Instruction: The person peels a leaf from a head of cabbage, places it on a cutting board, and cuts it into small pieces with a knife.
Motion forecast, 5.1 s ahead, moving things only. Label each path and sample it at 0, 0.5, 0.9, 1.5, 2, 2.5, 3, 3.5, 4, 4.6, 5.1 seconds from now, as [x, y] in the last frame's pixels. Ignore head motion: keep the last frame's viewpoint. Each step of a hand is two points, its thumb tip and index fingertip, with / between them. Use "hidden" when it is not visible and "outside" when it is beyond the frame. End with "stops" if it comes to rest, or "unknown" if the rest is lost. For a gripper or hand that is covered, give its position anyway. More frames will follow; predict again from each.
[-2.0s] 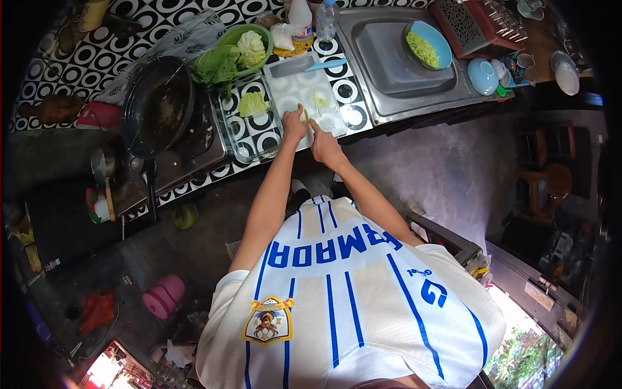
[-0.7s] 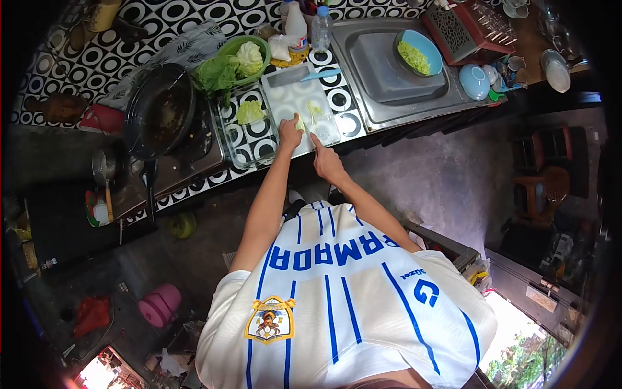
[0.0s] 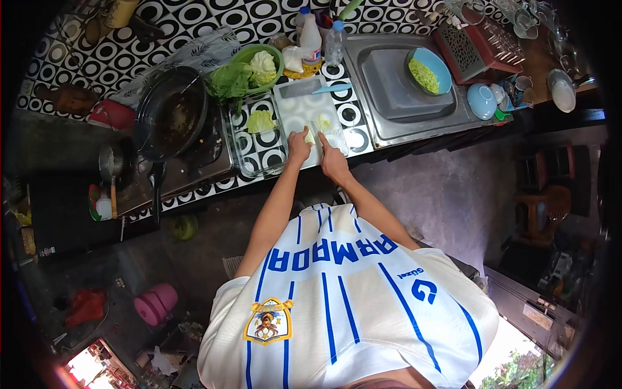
small kitchen knife: [317, 129] [310, 130] [320, 125] [312, 130] [313, 125] [319, 124] [325, 118] [324, 121] [319, 116] [315, 134] [312, 136]
right hand: [325, 152]/[322, 132] [322, 147]/[315, 132] [329, 142]/[323, 126] [327, 145]/[317, 132] [329, 144]/[318, 127] [332, 148]/[323, 127] [336, 140]/[330, 120] [341, 132]/[329, 120] [336, 125]/[324, 118] [325, 150]/[319, 136] [320, 151]/[316, 136]

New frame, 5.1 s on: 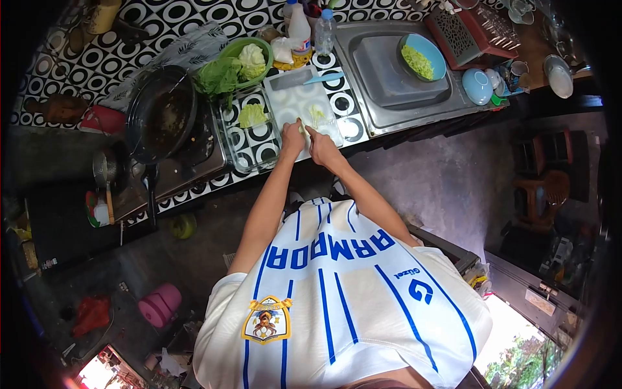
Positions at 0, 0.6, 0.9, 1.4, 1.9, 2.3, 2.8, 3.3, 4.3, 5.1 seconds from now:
small kitchen knife: [305, 127] [304, 127] [304, 127] [305, 125] [304, 129] [308, 136] [311, 145] [306, 129] [312, 119] [304, 115]
folded cabbage leaf piece: [302, 129] hidden hidden hidden hidden [304, 129] [304, 130] [301, 124] [303, 119] [301, 116]
right hand: [314, 142]/[309, 127] [314, 142]/[309, 127] [313, 143]/[309, 128] [312, 137]/[308, 124] [310, 145]/[308, 131] [315, 155]/[314, 140] [321, 167]/[318, 150] [316, 149]/[312, 132] [319, 137]/[315, 122] [311, 136]/[309, 114]

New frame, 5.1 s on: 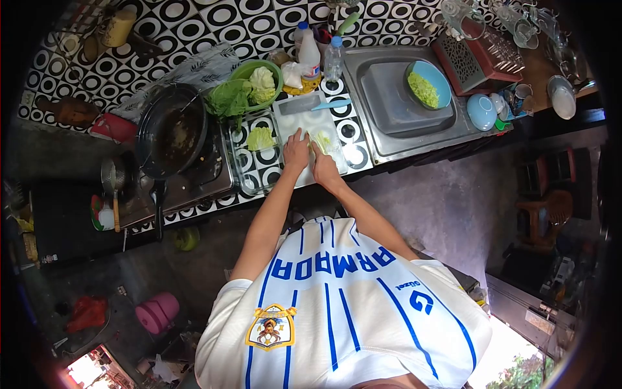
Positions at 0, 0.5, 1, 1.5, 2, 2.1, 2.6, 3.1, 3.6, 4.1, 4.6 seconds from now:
small kitchen knife: [311, 142] [312, 143] [312, 142] [313, 147] [317, 158] [317, 158] [312, 144] [314, 148] [320, 148] [323, 150] [316, 141]
right hand: [317, 162]/[316, 141] [316, 162]/[316, 140] [317, 161]/[316, 142] [320, 169]/[319, 149] [323, 181]/[324, 160] [325, 183]/[323, 162] [320, 166]/[318, 146] [322, 175]/[320, 152] [330, 177]/[325, 151] [330, 173]/[328, 151] [324, 161]/[321, 142]

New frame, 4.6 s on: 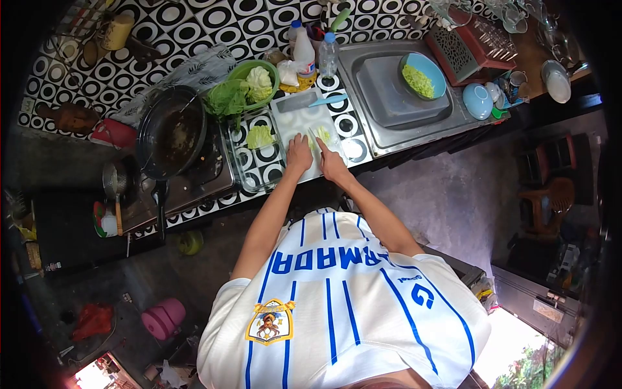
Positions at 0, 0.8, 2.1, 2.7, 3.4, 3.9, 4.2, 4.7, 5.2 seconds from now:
small kitchen knife: [315, 136] [312, 139] [315, 151] [316, 151] [315, 147] [325, 145] [324, 143] [334, 139] [337, 136]
right hand: [323, 155]/[319, 137] [318, 160]/[317, 137] [324, 175]/[322, 154] [324, 172]/[321, 152] [328, 172]/[322, 150] [332, 166]/[329, 147] [332, 164]/[329, 145] [341, 158]/[338, 141] [343, 155]/[341, 138]

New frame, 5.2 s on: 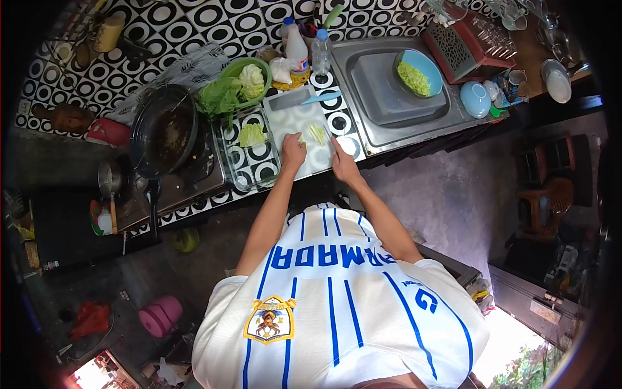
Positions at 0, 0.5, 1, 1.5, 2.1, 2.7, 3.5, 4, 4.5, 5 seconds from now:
small kitchen knife: [329, 134] [316, 141] [319, 139] [320, 140] [319, 143] [320, 145] [310, 145] [312, 148] [308, 149] [304, 147]
right hand: [335, 153]/[334, 136] [328, 158]/[322, 142] [329, 156]/[324, 140] [330, 157]/[325, 141] [329, 160]/[325, 145] [327, 159]/[324, 144] [318, 164]/[314, 146] [320, 167]/[316, 148] [319, 169]/[314, 152] [314, 164]/[310, 147]

